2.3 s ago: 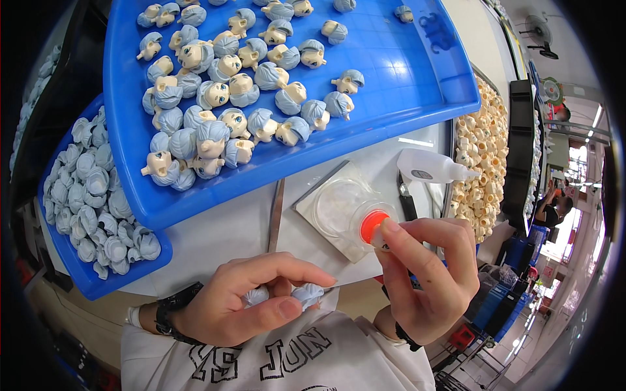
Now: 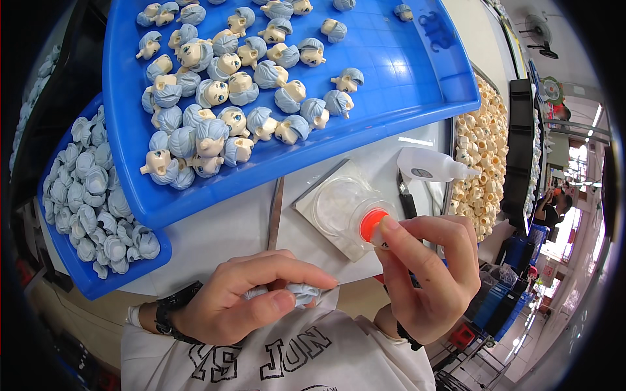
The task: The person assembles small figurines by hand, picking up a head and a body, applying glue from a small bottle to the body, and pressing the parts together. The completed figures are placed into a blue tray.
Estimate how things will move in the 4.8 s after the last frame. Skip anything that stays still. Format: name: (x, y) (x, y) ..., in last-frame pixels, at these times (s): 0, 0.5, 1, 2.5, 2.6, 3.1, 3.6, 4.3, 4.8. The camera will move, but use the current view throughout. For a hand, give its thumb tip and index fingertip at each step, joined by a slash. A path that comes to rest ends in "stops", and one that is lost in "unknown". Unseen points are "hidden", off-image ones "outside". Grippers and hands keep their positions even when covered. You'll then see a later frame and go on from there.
cream doll head: (379, 237) (380, 237) (380, 236) (411, 227) (412, 226) (413, 227) (415, 228) (407, 234) (404, 234)
light blue doll hair piece: (303, 292) (303, 293) (303, 293) (317, 296) (320, 295) (323, 298) (320, 299) (310, 298) (307, 297)
right hand: (385, 260)/(392, 224) (384, 260)/(390, 224) (385, 259)/(391, 224) (415, 246)/(411, 210) (414, 247)/(411, 209) (418, 242)/(419, 209) (414, 251)/(420, 216) (405, 259)/(415, 222) (410, 254)/(414, 219)

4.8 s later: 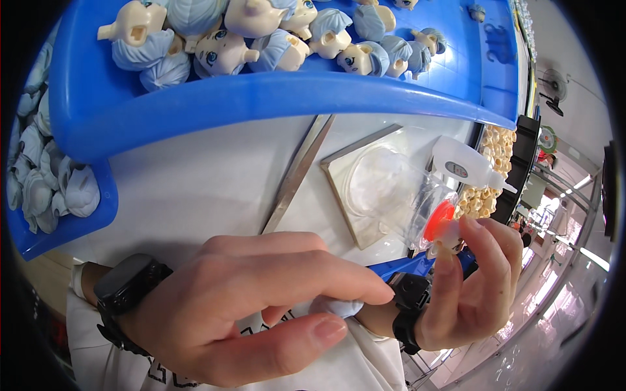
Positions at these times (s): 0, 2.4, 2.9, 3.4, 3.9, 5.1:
cream doll head: (449, 234) (446, 231) (449, 231) (453, 236) (446, 246) (443, 251)
light blue doll hair piece: hidden (245, 320) (245, 320) (245, 320) (245, 311) (249, 308)
left hand: (338, 332)/(366, 292) (331, 332)/(359, 289) (334, 333)/(361, 288) (338, 334)/(357, 289) (334, 330)/(348, 286) (331, 332)/(346, 295)
right hand: (447, 258)/(468, 220) (439, 243)/(466, 214) (441, 243)/(473, 213) (443, 248)/(479, 220) (434, 257)/(472, 239) (427, 271)/(464, 249)

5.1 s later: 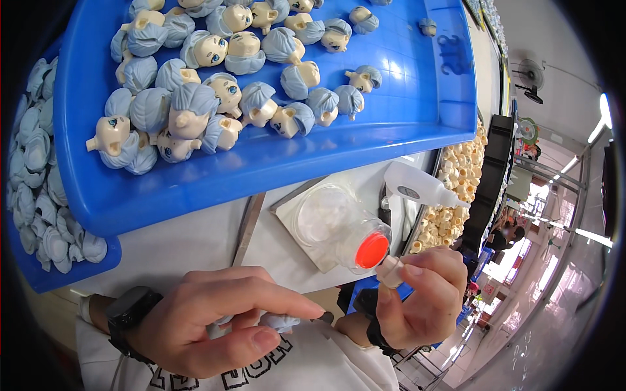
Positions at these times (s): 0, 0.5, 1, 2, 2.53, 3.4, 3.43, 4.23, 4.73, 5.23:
cream doll head: (390, 272) (385, 270) (391, 273) (297, 349) (298, 357) (300, 369) (300, 369) (293, 370) (288, 371) (287, 367)
light blue doll hair piece: (280, 321) (287, 329) (284, 327) (298, 340) (302, 335) (311, 356) (311, 357) hidden hidden hidden
left hand: (278, 339)/(300, 313) (278, 357)/(294, 310) (279, 363)/(290, 309) (278, 359)/(286, 297) (281, 353)/(289, 279) (279, 369)/(300, 366) (279, 370)/(301, 367) (282, 377)/(299, 359) (276, 378)/(296, 361) (281, 375)/(299, 356)
right hand: (379, 289)/(408, 270) (373, 278)/(399, 273) (373, 283)/(406, 278) (274, 356)/(305, 350) (276, 325)/(280, 343) (297, 366)/(353, 362) (296, 366)/(353, 363) (308, 383)/(352, 384) (284, 367)/(309, 381) (277, 365)/(305, 377)

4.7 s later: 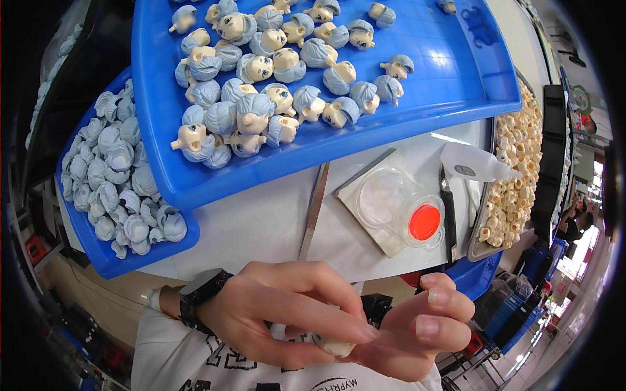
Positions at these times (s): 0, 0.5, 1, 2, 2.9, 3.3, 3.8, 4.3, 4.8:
cream doll head: (337, 345) (338, 341) (314, 330) hidden hidden hidden hidden hidden hidden
light blue doll hair piece: hidden hidden (325, 313) (204, 79) stops
light blue doll hair piece: hidden hidden (270, 293) hidden (314, 315) (301, 335) (306, 337) hidden hidden
cream doll head: hidden hidden hidden hidden (481, 303) (473, 291) (459, 272) (436, 244) (429, 233)
left hand: (326, 353)/(346, 334) (331, 351)/(350, 330) (302, 352)/(315, 285) (245, 286)/(257, 285) (306, 351)/(345, 314) (304, 371)/(326, 338) (318, 388)/(334, 345) (316, 373)/(358, 364) (314, 370)/(358, 361)
right hand: (336, 344)/(355, 357) (330, 342)/(354, 354) (424, 361)/(471, 340) (518, 269)/(525, 260) (477, 285)/(482, 281) (328, 356)/(334, 351) (346, 375)/(350, 372) (441, 260)/(453, 227) (427, 252)/(439, 217)

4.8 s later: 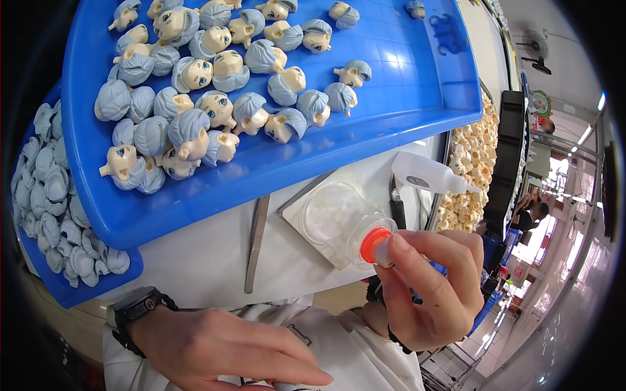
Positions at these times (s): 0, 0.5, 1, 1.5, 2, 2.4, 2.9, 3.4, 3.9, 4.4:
light blue doll hair piece: hidden hidden (285, 382) (285, 381) (285, 381) (282, 377) (282, 374) (286, 371) (288, 348) (296, 339)
cream doll head: (383, 252) (382, 251) (381, 251) (384, 251) (388, 255) (390, 258) (402, 268) (398, 265) (388, 259) (324, 348)
left hand: outside/(325, 382) outside/(324, 380) outside/(333, 368) (279, 390)/(333, 368) outside/(325, 378) (281, 384)/(321, 373) (280, 385)/(320, 370) (281, 384)/(316, 364) (275, 371)/(293, 333) (279, 364)/(296, 315)
right hand: (381, 267)/(395, 240) (381, 266)/(393, 239) (379, 264)/(392, 241) (379, 263)/(395, 238) (382, 267)/(402, 250) (393, 270)/(412, 253) (395, 275)/(417, 268) (396, 277)/(420, 266) (384, 271)/(406, 257) (314, 351)/(343, 349)

